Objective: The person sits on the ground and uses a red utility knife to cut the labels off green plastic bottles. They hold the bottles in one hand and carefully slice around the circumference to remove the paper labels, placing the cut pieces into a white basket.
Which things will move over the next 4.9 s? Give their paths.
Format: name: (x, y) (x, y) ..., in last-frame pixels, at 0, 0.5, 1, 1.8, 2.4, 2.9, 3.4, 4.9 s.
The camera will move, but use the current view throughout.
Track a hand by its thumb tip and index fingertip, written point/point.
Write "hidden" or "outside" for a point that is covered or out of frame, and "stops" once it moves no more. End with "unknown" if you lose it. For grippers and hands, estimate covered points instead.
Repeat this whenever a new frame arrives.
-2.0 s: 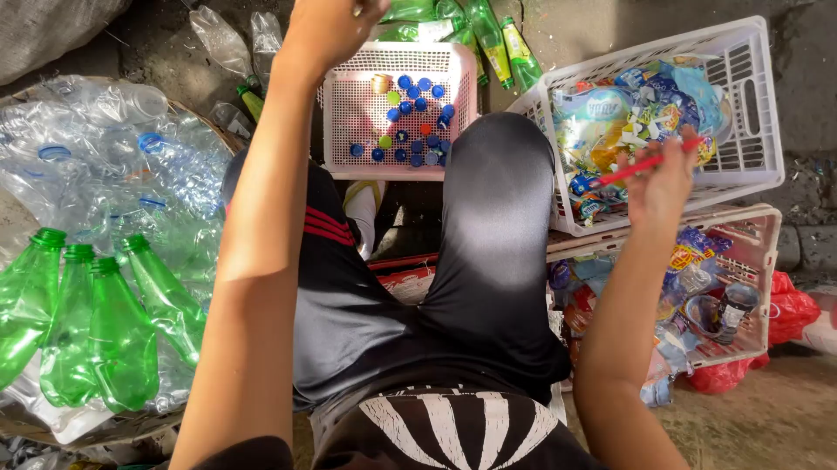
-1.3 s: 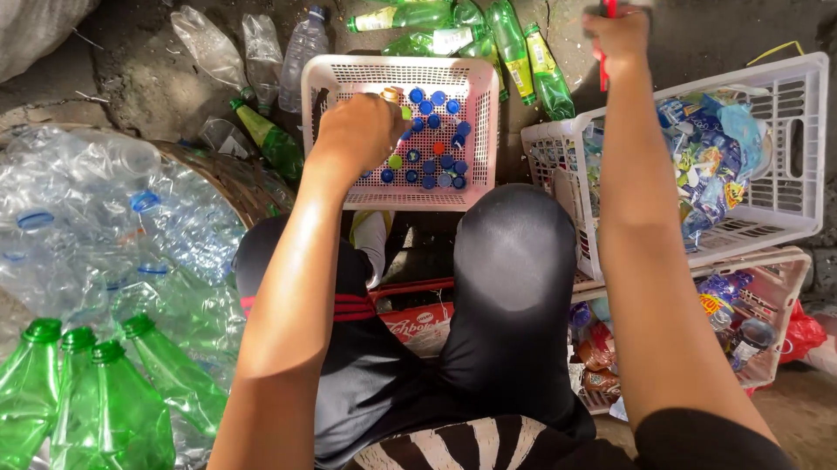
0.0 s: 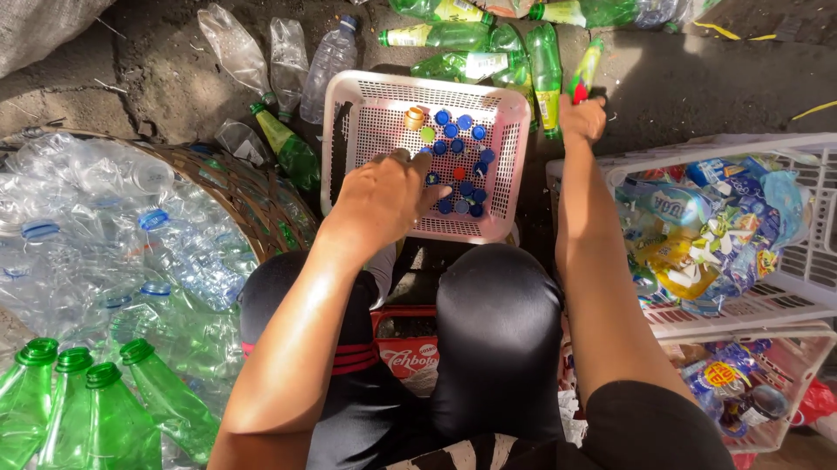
red utility knife: (581, 94) (628, 237) outside outside outside outside outside outside
green plastic bottle with yellow label: (585, 73) (612, 172) outside (669, 410) (740, 464) (656, 423) (752, 447) (735, 418)
white plastic crate of labels: (706, 235) (706, 235) (706, 235) (706, 235) (728, 275) (679, 251) (672, 250) (744, 290)
left hand: (446, 188)/(407, 173) (605, 227)/(561, 198) (500, 205)/(492, 187) (566, 280)/(585, 250) (615, 322)/(601, 322) (558, 289)/(557, 288) (569, 282)/(555, 289) (618, 299)/(608, 294)
right hand: (567, 90)/(594, 107) (657, 216)/(609, 202) outside outside outside outside outside outside

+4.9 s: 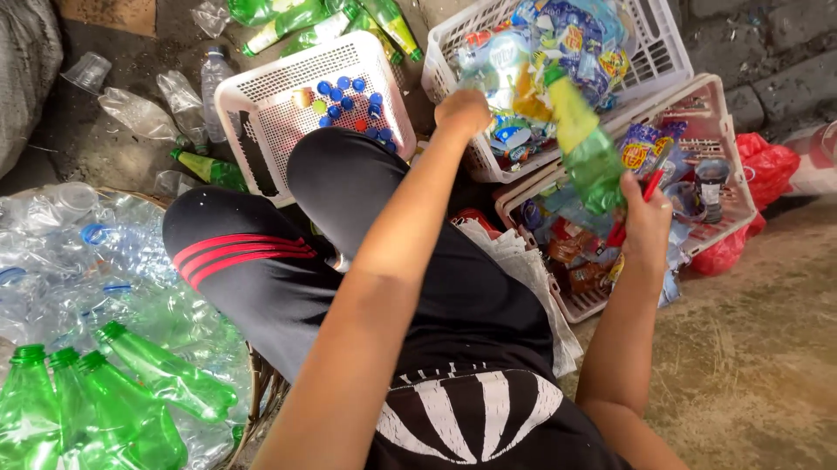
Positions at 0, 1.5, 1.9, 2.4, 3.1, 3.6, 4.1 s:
red utility knife: (649, 189) (211, 75) (209, 76) (204, 78) (185, 85) (190, 95) hidden
green plastic bottle with yellow label: (583, 141) (208, 113) (213, 114) (217, 116) (219, 119) (225, 121) (229, 121)
white plastic crate of labels: (556, 68) (414, 101) stops
left hand: (474, 117)/(471, 122) (173, 98)/(166, 87) (182, 97)/(167, 88) (187, 97)/(175, 93) (189, 104)/(177, 98) (190, 105)/(183, 102) (193, 104)/(182, 104)
right hand: (630, 177)/(627, 185) (199, 79)/(181, 53) (197, 81)/(183, 63) (183, 79)/(187, 78) (188, 93)/(180, 83) (197, 106)/(177, 86) (233, 120)/(210, 79)

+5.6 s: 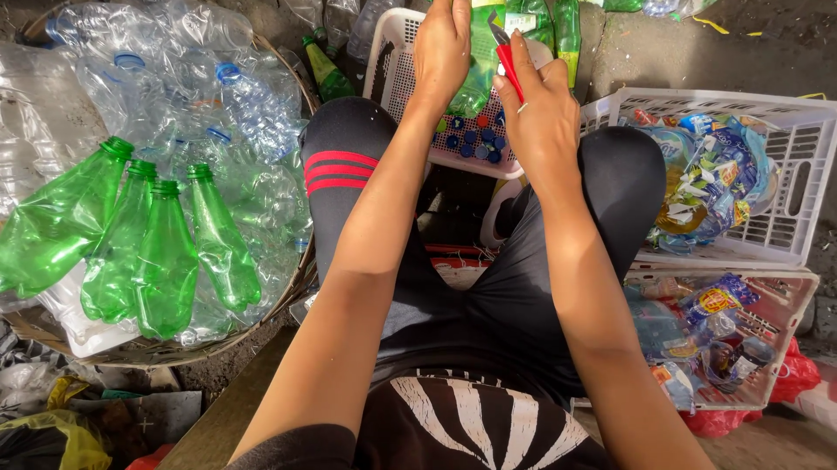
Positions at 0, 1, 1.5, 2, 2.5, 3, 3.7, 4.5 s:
red utility knife: (507, 65) (517, 37) (518, 57) (516, 63) (513, 55) stops
left hand: outside/(461, 3) (474, 15)/(476, 45) (448, 4)/(459, 12) (456, 10)/(456, 34) (457, 10)/(459, 33) (457, 5)/(462, 27) (464, 8)/(459, 9) (466, 5)/(464, 16)
right hand: (500, 80)/(514, 36) (516, 53)/(524, 20) (513, 61)/(522, 34) (512, 69)/(521, 43) (508, 60)/(520, 33) stops

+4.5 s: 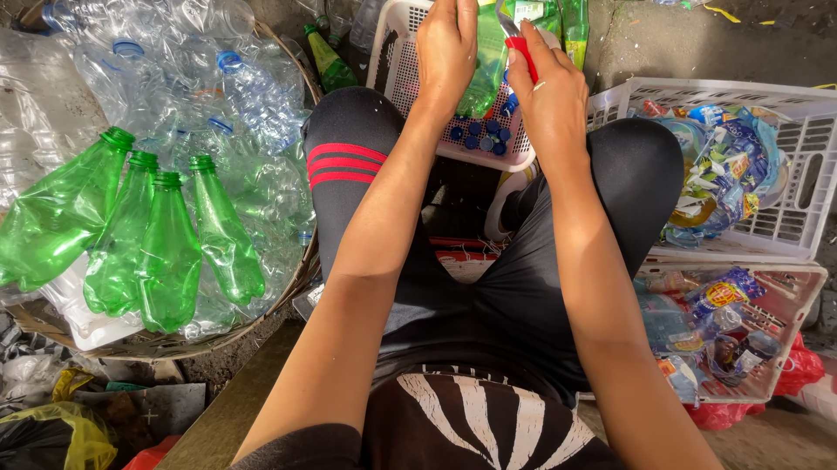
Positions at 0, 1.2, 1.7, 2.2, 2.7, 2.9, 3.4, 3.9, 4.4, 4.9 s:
red utility knife: (519, 50) (524, 37) (522, 48) (521, 29) (532, 55) (554, 82) (534, 30) (528, 14) (583, 39) (735, 92)
green plastic bottle with yellow label: (487, 50) (492, 50) (494, 47) (493, 48) (495, 49) (491, 51) (490, 48) (497, 49) (502, 51) (522, 60)
left hand: outside/(467, 9) (475, 3)/(478, 3) (469, 1)/outside (473, 7)/(479, 0) (472, 2)/(481, 7) (468, 6)/(478, 22) (467, 6)/(476, 8) (477, 10)/(482, 6) (477, 13)/(492, 22) (504, 19)/(504, 51)
right hand: (513, 57)/(525, 23) (517, 43)/(529, 15) (531, 20)/(512, 40) (519, 40)/outside (545, 27)/outside (587, 11)/outside (533, 28)/outside (529, 21)/outside outside (724, 83)/(749, 64)

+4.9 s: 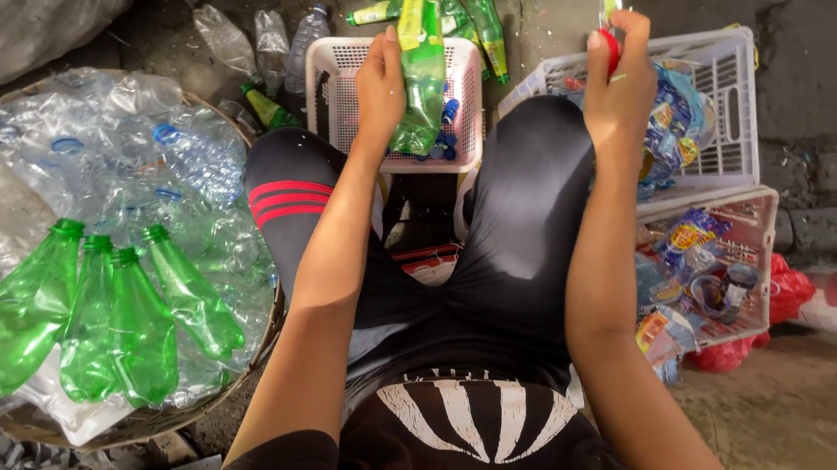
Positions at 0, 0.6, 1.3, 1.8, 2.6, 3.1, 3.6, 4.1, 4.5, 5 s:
red utility knife: (609, 47) (632, 148) (622, 153) (630, 150) (646, 138) (642, 140) (641, 143) (626, 149) (632, 147) (623, 154)
green plastic bottle with yellow label: (421, 68) (433, 78) (434, 78) (433, 79) (438, 81) (443, 83) (443, 85) stops
small yellow-green label piece: (611, 10) (637, 121) (635, 121) (634, 121) (655, 102) (651, 103) (654, 101) (646, 111) (641, 119) (624, 133)
left hand: (391, 37)/(403, 63) (407, 42)/(423, 59) (410, 45)/(423, 62) (410, 47)/(425, 64) (431, 49)/(432, 72) (441, 55)/(435, 77) (445, 56)/(434, 81) stops
right hand: (598, 42)/(612, 20) (628, 141)/(661, 115) (624, 141)/(623, 119) (626, 140)/(644, 123) (640, 125)/(663, 114) (637, 128)/(661, 108) (636, 128)/(653, 103) (630, 145)/(628, 118) (625, 139)/(655, 117) (631, 147)/(625, 127)

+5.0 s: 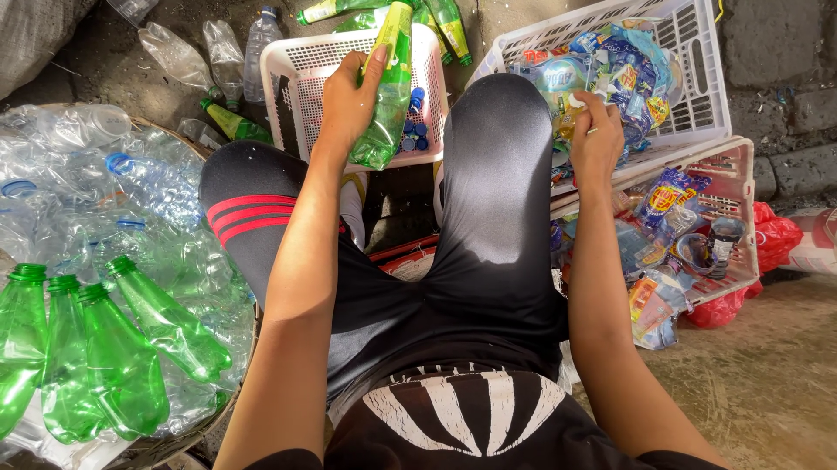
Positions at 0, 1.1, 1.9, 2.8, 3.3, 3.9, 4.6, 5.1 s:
red utility knife: (579, 123) (600, 132) (601, 123) (427, 19) (405, 18) (381, 10) (616, 41) (408, 7)
green plastic bottle with yellow label: (388, 82) (377, 73) (371, 68) (350, 49) (346, 57) (344, 57) (353, 52) (361, 48)
left hand: (382, 53)/(378, 74) (351, 44)/(370, 61) (383, 55)/(364, 47) (359, 52)/(322, 9) (350, 46)/(317, 12) (347, 42)/outside (356, 43)/(325, 7) (367, 59)/(342, 8)
right hand: (586, 114)/(577, 94) (582, 127)/(628, 100) (611, 79)/(607, 69) outside (387, 14)/outside (378, 27)/outside (630, 5)/outside (366, 6)/outside

